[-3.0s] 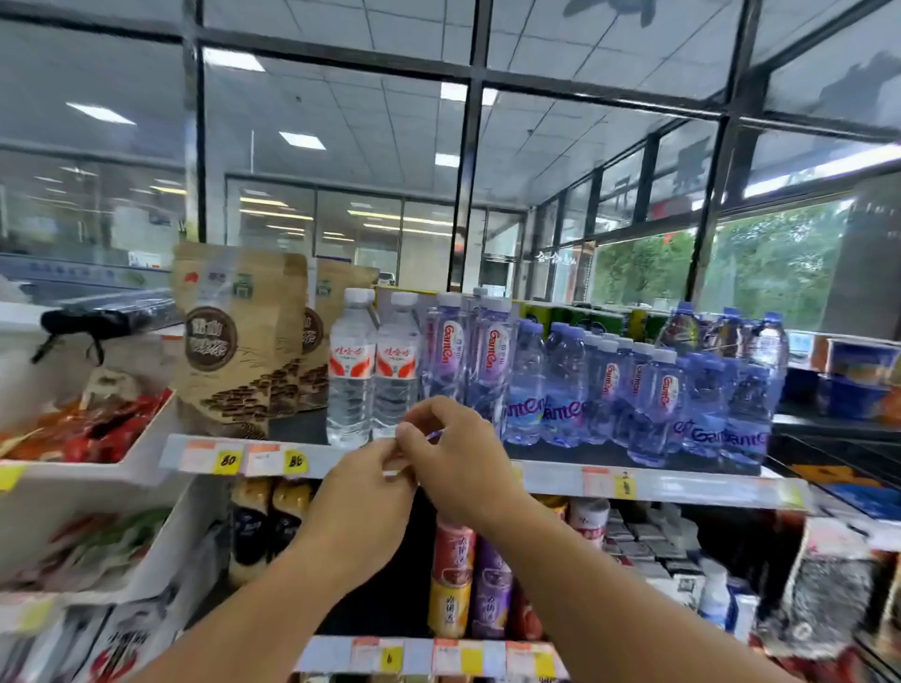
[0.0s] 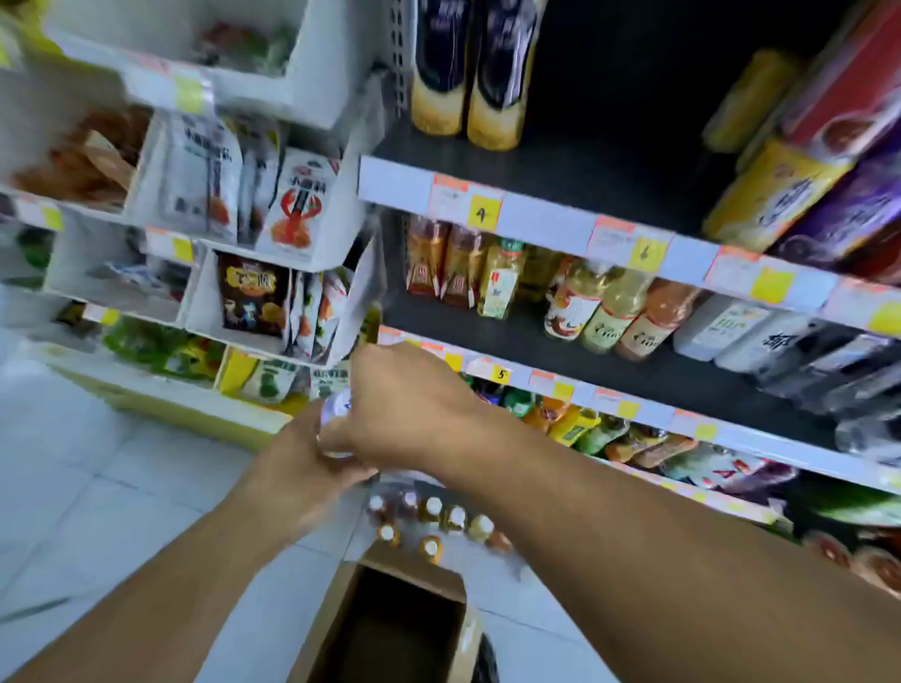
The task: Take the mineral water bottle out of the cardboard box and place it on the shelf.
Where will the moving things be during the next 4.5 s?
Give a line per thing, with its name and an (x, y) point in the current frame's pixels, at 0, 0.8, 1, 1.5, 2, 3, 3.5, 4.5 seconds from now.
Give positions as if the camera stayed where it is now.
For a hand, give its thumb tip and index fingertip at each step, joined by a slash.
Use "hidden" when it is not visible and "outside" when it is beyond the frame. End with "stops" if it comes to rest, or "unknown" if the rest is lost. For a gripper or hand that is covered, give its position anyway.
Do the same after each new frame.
clear Ganten mineral water bottle: (335, 420) hidden hidden hidden hidden outside outside outside

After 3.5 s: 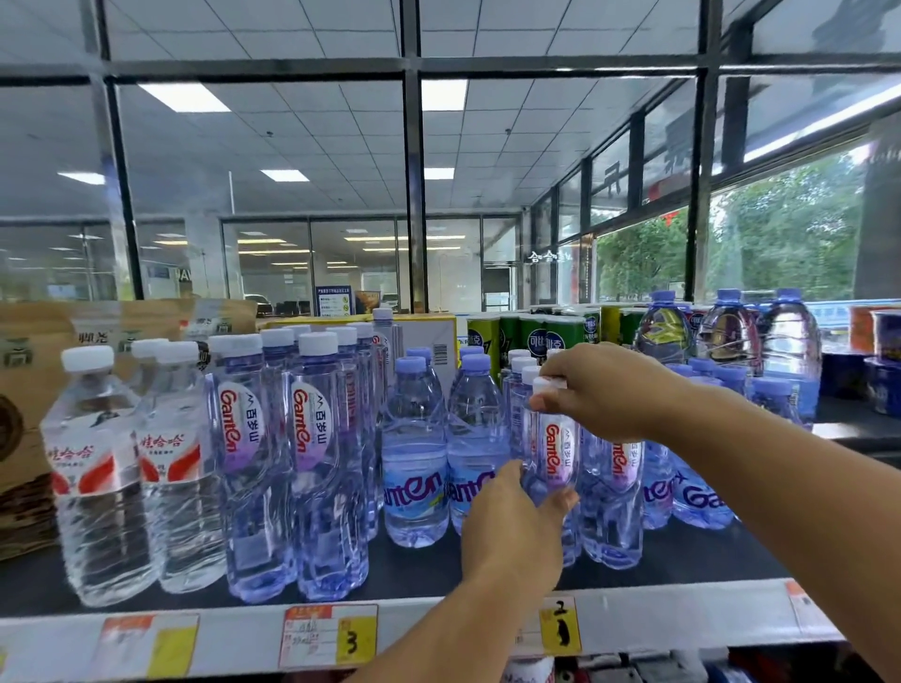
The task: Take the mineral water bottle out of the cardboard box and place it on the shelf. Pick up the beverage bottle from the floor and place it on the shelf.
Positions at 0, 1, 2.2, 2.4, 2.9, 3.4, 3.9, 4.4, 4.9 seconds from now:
left hand: (572, 482)/(539, 467) (545, 523)/(528, 483) outside outside unknown
right hand: (523, 399)/(552, 394) (542, 397)/(561, 349) outside outside outside outside outside outside outside

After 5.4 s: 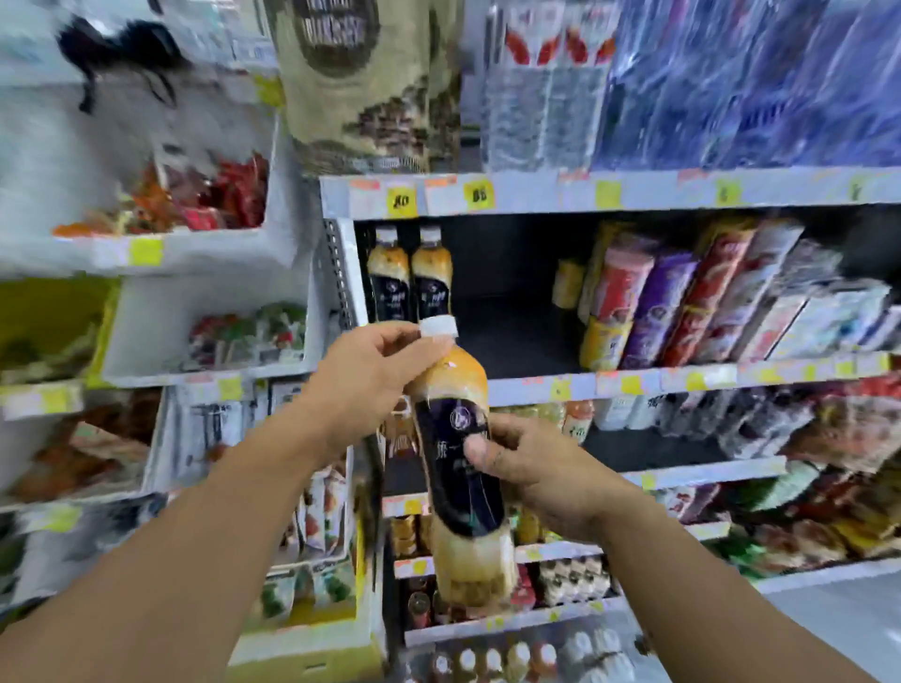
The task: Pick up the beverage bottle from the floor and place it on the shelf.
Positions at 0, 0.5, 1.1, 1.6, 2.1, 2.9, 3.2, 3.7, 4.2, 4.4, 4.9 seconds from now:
orange juice bottle with dark label: (460, 465) (483, 402) (424, 351) (389, 326) (382, 315) stops
left hand: (448, 336)/(450, 349) (449, 264)/(464, 282) (422, 335)/(429, 312) (382, 288)/(390, 283) (378, 305)/(378, 279) (382, 403)/(388, 401) (452, 554)/(453, 567) outside outside outside outside/(461, 673)
right hand: (457, 451)/(439, 446) (481, 370)/(458, 377) (420, 360)/(418, 333) (387, 311)/(388, 304) (378, 320)/(384, 298) (427, 385)/(430, 378) (466, 527)/(465, 524) outside/(503, 676) outside outside (470, 674)/(474, 664)

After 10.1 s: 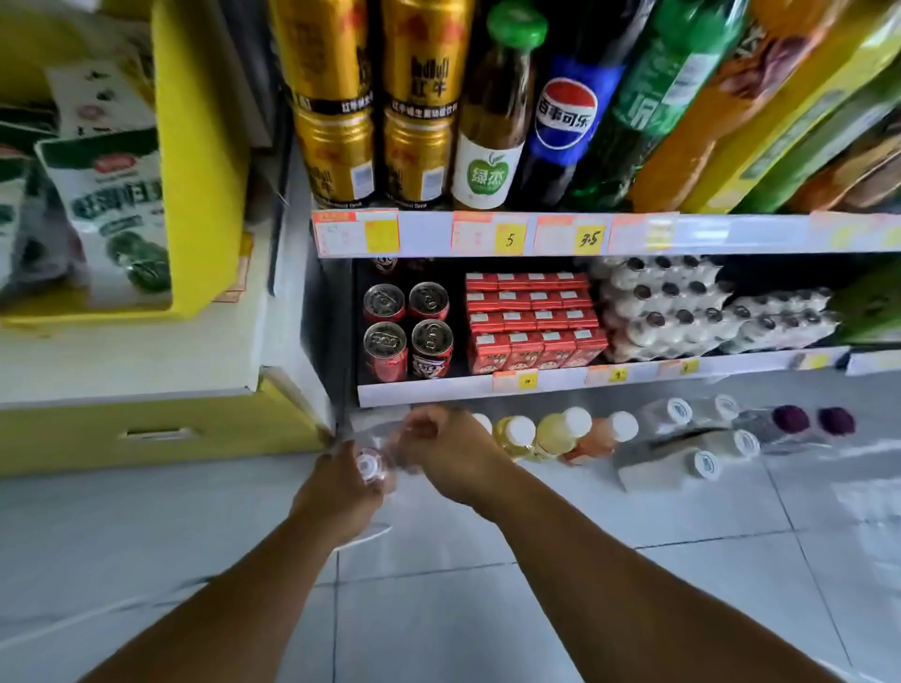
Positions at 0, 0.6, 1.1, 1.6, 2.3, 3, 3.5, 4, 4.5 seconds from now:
right hand: (396, 442)/(400, 447) (412, 420)/(409, 412) unknown

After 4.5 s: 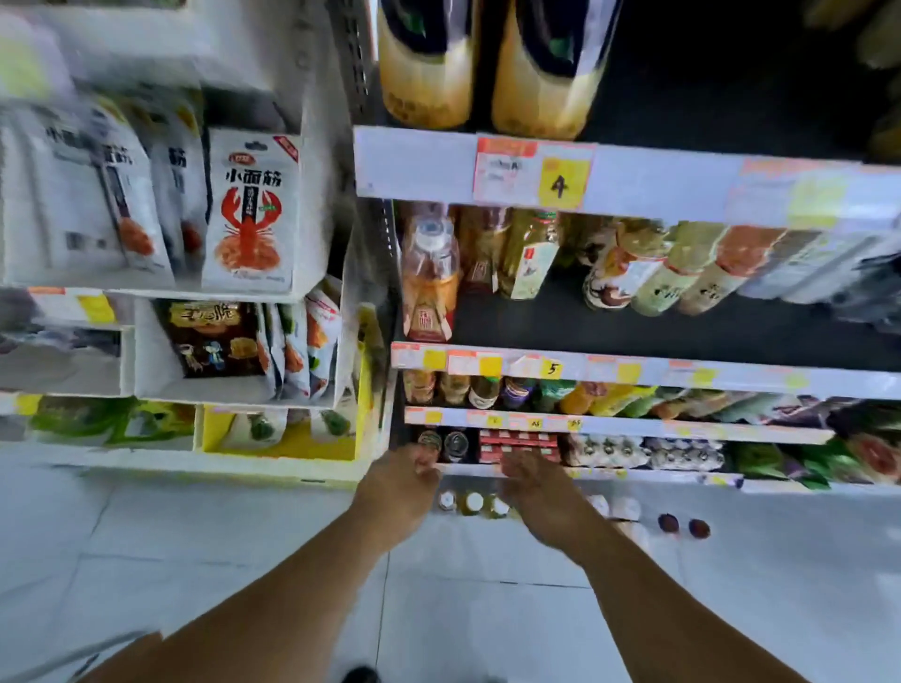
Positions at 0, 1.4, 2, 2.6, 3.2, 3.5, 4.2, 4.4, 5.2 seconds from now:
amber and red energy drink bottle: (446, 501) (447, 505) (476, 477) (502, 447) (502, 443) (507, 384) (485, 300) (485, 337) hidden
left hand: (436, 468)/(444, 470) (456, 511)/(448, 488) (490, 463)/(475, 418) (512, 388)/(497, 374) (510, 386)/(500, 364) (478, 364)/(488, 362) (475, 382)/(490, 371) (501, 413)/(507, 421) (482, 507)/(481, 491)
right hand: (484, 490)/(485, 476) (461, 485)/(460, 473) (495, 432)/(462, 425) (525, 424)/(487, 395) (506, 430)/(490, 393) (490, 374)/(501, 332) (472, 300)/(490, 269) (515, 375)/(514, 362) (490, 511)/(478, 499)

